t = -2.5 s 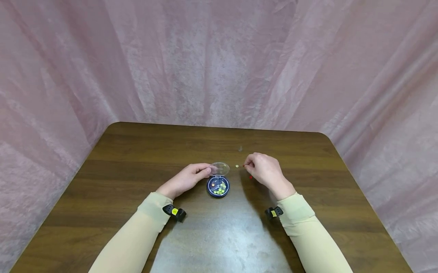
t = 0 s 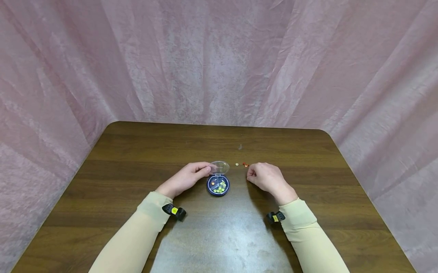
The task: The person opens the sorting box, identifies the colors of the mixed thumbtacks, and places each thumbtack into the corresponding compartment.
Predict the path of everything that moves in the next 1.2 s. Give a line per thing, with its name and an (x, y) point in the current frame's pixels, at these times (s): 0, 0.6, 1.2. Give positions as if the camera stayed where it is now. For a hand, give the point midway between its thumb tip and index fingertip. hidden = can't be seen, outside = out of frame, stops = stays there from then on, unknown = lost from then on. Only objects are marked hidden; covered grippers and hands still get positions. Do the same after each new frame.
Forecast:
right hand: (249, 178) (239, 172) (233, 170)

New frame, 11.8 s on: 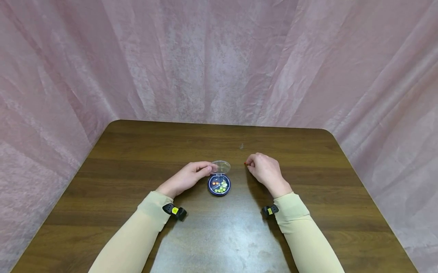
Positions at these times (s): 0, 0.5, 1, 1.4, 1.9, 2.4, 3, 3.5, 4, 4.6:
red thumbtack: (247, 165) (249, 168) (251, 172) hidden hidden hidden hidden (223, 184) (217, 179) (228, 171)

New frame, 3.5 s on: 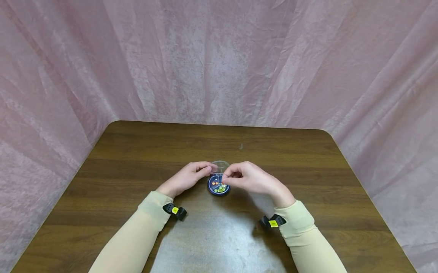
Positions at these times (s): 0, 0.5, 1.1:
red thumbtack: (223, 184) (217, 180) (228, 172)

